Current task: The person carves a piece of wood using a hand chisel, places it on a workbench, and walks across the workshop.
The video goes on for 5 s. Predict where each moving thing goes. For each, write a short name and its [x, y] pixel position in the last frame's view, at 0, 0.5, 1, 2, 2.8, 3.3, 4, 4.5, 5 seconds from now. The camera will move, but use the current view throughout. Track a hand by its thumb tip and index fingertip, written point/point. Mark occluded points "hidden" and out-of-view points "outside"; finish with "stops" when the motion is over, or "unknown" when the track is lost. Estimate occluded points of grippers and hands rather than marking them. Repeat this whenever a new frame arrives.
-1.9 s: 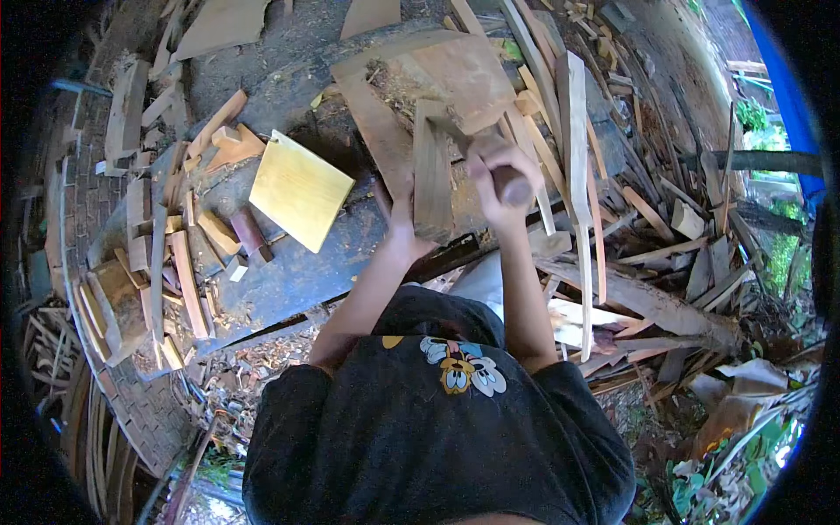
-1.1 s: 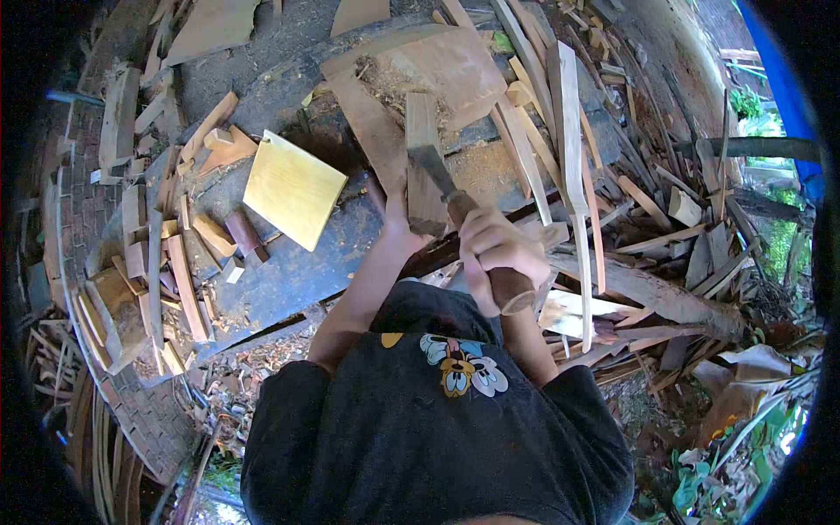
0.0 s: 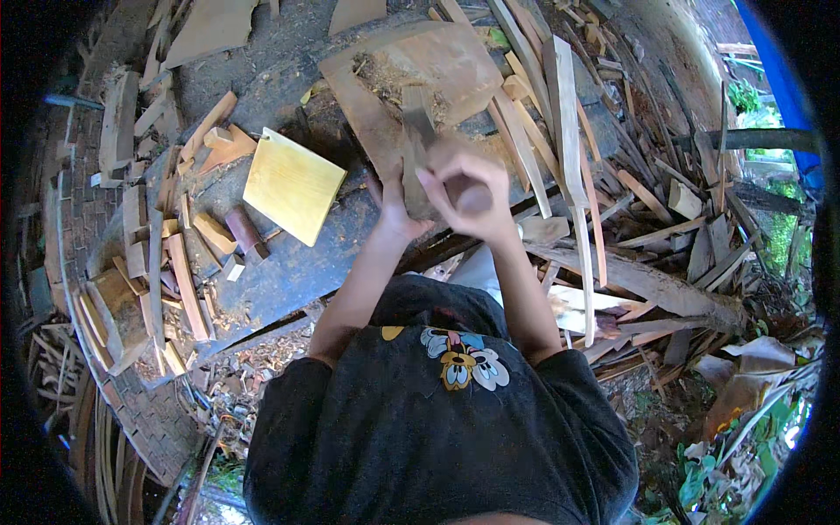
brown rectangular wood block: [415, 155] [423, 154] [460, 67] [407, 140] [401, 140] [404, 144] [402, 138] [403, 145] [401, 145]
wide chisel with wooden handle: [442, 160] [497, 159] [511, 125] [565, 244] [450, 215] [463, 235] [469, 229] [455, 222] [452, 216]
left hand: [397, 165]/[427, 157] [390, 162]/[429, 173] [419, 155]/[432, 152] [384, 156]/[425, 154] [378, 159]/[414, 155] [385, 160]/[424, 161] [379, 154]/[418, 152] [379, 163]/[397, 163] [388, 164]/[418, 160]
right hand: [430, 177]/[443, 181] [511, 158]/[517, 174] [460, 131]/[490, 100] [617, 341]/[616, 304] [455, 271]/[475, 280] [471, 298]/[491, 309] [471, 292]/[494, 295] [469, 272]/[485, 273] [479, 273]/[493, 273]

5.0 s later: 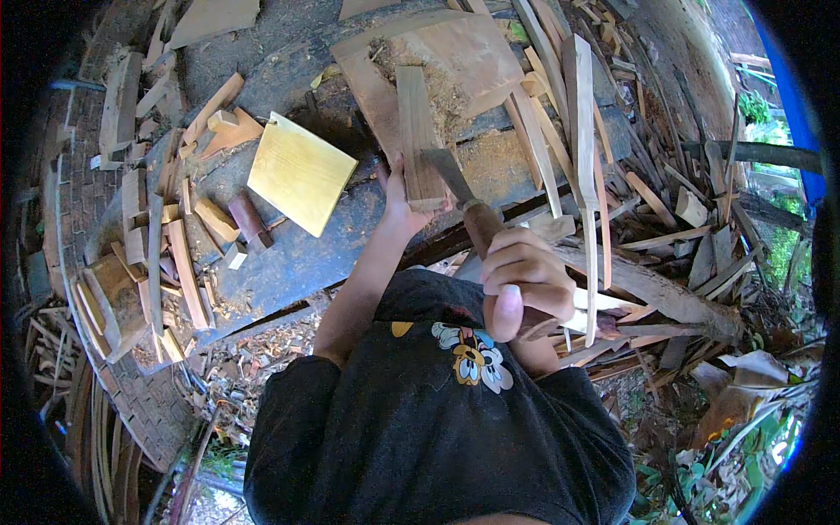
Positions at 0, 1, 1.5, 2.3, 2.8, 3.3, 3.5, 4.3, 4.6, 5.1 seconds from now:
wide chisel with wooden handle: [483, 227] [498, 229] [485, 223] [505, 225] [489, 221] [464, 183] [470, 191] [443, 148] [440, 123] [433, 198]
left hand: [402, 157]/[434, 154] [394, 152]/[435, 157] [390, 150]/[433, 155] [392, 150]/[430, 156] [391, 151]/[430, 151] [391, 158]/[414, 154] [403, 155]/[424, 152] [395, 154]/[424, 147] [397, 156]/[427, 151] [397, 163]/[417, 153]
right hand: [509, 288]/[522, 288] [526, 297]/[537, 295] [494, 288]/[515, 291] [531, 282]/[544, 284] [503, 280]/[515, 285] [449, 214]/[462, 227] [483, 234]/[489, 249] [428, 154]/[442, 166] [434, 138]/[448, 148] [427, 240]/[438, 254]

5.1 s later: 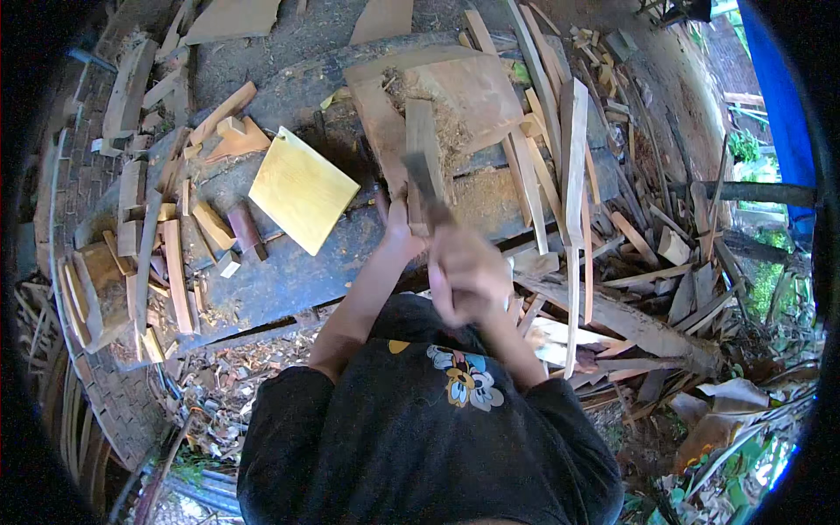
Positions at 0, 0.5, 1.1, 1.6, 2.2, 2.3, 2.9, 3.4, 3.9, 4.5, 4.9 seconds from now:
brown rectangular wood block: [423, 160] [425, 165] [424, 167] [420, 163] [498, 193] [473, 214] [389, 245] [426, 184] [457, 194] [455, 181] [456, 179]
wide chisel with wooden handle: [445, 230] [462, 259] [467, 263] [512, 244] [497, 241] [479, 252] [480, 227] [495, 236] [573, 276] [506, 302] [500, 251]
left hand: [403, 191]/[423, 184] [394, 185]/[437, 191] [397, 189]/[430, 194] [395, 170]/[433, 181] [427, 244]/[410, 211] [400, 237]/[396, 213] [373, 230]/[412, 239] [408, 173]/[445, 189] [437, 195]/[472, 210] [429, 195]/[465, 208] [436, 188]/[460, 190]
right hand: [435, 267]/[446, 280] [462, 320]/[479, 331] [467, 315]/[485, 327] [501, 262]/[522, 276] [444, 244]/[466, 207] [433, 252]/[451, 217] [461, 226]/[453, 207] [485, 215]/[494, 225] [587, 286]/[588, 287] [485, 338]/[498, 325] [481, 264]/[491, 271]

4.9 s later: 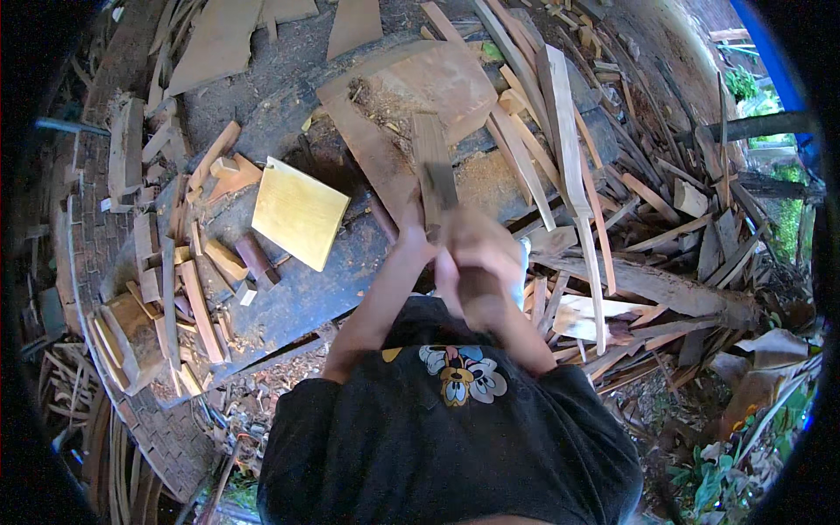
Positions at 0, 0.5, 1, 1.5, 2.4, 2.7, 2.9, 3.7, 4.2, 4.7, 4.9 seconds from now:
brown rectangular wood block: [432, 173] [427, 174] [433, 180] [423, 171] [410, 158] [414, 158] [413, 159] [414, 152] [405, 142] [449, 142] [429, 163]
wide chisel with wooden handle: [461, 236] [453, 229] [533, 248] [517, 311] [450, 308] [437, 260] [446, 284] [429, 266] [474, 281] [513, 172] [477, 172]
left hand: [414, 186]/[438, 183] [402, 190]/[424, 186] [419, 189]/[447, 201] [402, 183]/[429, 184] [389, 177]/[423, 187] [398, 177]/[429, 177] [393, 178]/[425, 181] [406, 177]/[431, 184] [385, 182]/[398, 179] [418, 207]/[408, 192] [405, 216]/[391, 202]
right hand: [443, 253]/[455, 258] [438, 235]/[452, 245] [561, 241]/[566, 253] [523, 393]/[538, 376] [442, 391]/[459, 379] [425, 303]/[442, 306] [439, 342]/[456, 342] [408, 305]/[423, 306] [475, 316]/[492, 313] [454, 176]/[478, 142] [436, 189]/[457, 152]

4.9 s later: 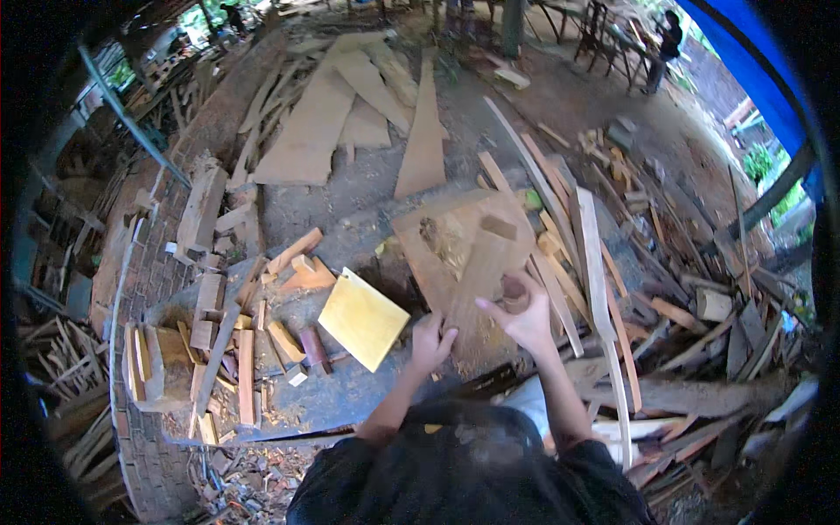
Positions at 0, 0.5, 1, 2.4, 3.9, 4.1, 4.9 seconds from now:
brown rectangular wood block: [479, 286] [461, 322] [466, 299] [463, 285] [465, 288] [458, 288] [465, 290]
wide chisel with wooden handle: [513, 291] [518, 305] [560, 262] [480, 338] [473, 285] [473, 309] [472, 279]
left hand: [456, 329]/[446, 317] [448, 316]/[460, 325] [454, 307]/[475, 312] [449, 301]/[476, 301] [452, 301]/[476, 297] [436, 311]/[454, 301] [450, 307]/[474, 304]
right hand: [483, 303]/[500, 277] [481, 332]/[467, 320] [550, 246]/[564, 253] [477, 341]/[482, 346] [458, 293]/[468, 294] [455, 309]/[463, 314] [459, 282]/[468, 285]

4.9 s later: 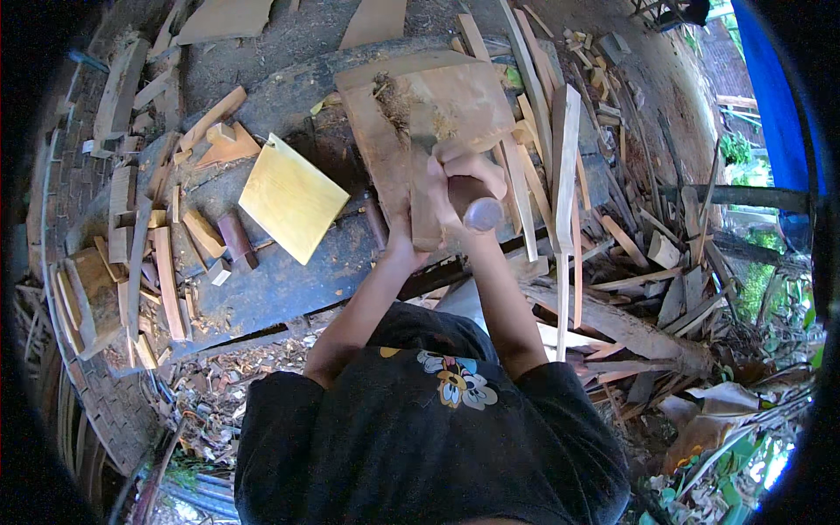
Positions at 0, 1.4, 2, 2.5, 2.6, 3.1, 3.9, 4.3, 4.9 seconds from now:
wide chisel with wooden handle: [454, 182] [579, 251] [550, 234] [510, 277] [493, 285] [461, 234] [458, 171] [459, 180] [465, 173]
left hand: [403, 196]/[432, 195] [386, 203]/[418, 210] [393, 193]/[425, 214] [403, 186]/[426, 195] [400, 188]/[421, 192] [408, 197]/[437, 196] [409, 191]/[438, 188] stops
right hand: [434, 182]/[447, 191] [649, 287]/[632, 289] [604, 234]/[592, 250] [519, 336]/[518, 316] [482, 347]/[492, 323] [449, 266]/[464, 265] [442, 180]/[460, 180] [446, 183]/[461, 186] [452, 172]/[464, 173]

